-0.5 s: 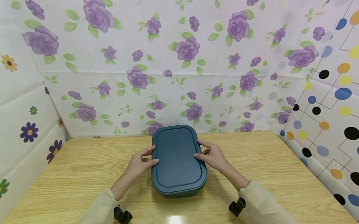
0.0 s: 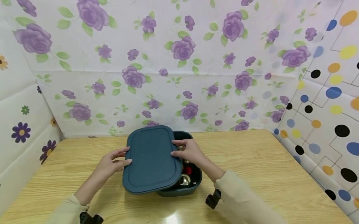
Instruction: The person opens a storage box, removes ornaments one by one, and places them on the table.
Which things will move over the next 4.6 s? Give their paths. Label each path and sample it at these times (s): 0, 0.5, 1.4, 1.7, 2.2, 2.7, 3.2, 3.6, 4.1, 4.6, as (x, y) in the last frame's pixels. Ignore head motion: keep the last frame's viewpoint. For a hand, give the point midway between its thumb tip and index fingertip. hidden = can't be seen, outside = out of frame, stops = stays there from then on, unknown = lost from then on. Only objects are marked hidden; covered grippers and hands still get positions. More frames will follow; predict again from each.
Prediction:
dark teal box lid: (152, 157) (127, 165) (109, 173) (109, 175) (108, 179) stops
left hand: (130, 152) (108, 158) (95, 168) (94, 170) (93, 171) (94, 169) (112, 162) (133, 158) (150, 154) (154, 158)
right hand: (170, 147) (148, 152) (130, 162) (130, 165) (129, 172) (127, 177) (132, 162) (152, 159) (171, 171) (178, 179)

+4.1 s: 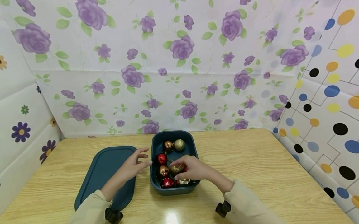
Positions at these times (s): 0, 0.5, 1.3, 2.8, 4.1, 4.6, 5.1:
shiny pale gold ornament: (183, 179) (182, 180) (186, 161) (209, 143) (211, 144) (215, 143) (215, 143)
right hand: (171, 170) (177, 178) (182, 157) (207, 137) (208, 137) (207, 136) (190, 146)

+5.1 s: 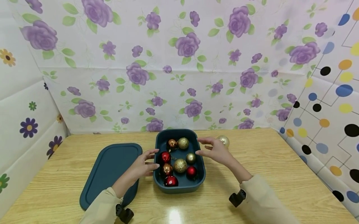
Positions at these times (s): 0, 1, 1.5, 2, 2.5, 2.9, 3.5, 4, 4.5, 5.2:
glittery gold ornament: (180, 166) (180, 166) (180, 166) (182, 161) (193, 150) (211, 141) (235, 138) (233, 143) stops
right hand: (194, 145) (175, 162) (176, 163) (179, 158) (191, 147) (210, 138) (232, 135) (230, 139) stops

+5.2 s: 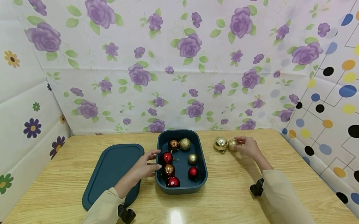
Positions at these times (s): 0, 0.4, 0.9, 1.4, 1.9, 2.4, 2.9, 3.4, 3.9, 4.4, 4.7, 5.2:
shiny red ornament: (173, 182) (173, 182) (173, 182) (173, 182) (173, 182) (172, 182) (176, 178) (189, 161) (209, 148) (217, 150) (216, 154) (216, 155)
right hand: (230, 141) (228, 138) (209, 143) (186, 159) (173, 175) (170, 180) (172, 176) (187, 159) (207, 146) (216, 148) (214, 151) (214, 151)

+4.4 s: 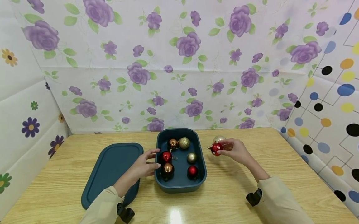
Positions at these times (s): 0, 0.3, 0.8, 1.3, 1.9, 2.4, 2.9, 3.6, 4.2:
shiny red ornament: (217, 149) (215, 152) (215, 154) (211, 157) stops
shiny copper ornament: (168, 169) (168, 169) (168, 169) (168, 169) (168, 169) (168, 169) (168, 169) (169, 168) (175, 162)
right hand: (215, 146) (213, 150) (213, 150) (213, 150) (209, 147) (185, 153) (168, 164) (165, 167) (173, 160)

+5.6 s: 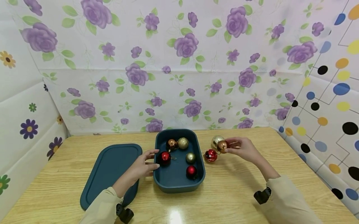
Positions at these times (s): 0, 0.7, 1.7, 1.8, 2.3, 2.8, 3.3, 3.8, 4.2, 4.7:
shiny copper ornament: (223, 146) (223, 153) (222, 154) stops
right hand: (221, 145) (221, 150) (220, 151) (220, 151) (221, 147) (199, 146) (175, 152) (166, 155) (163, 156) (163, 157)

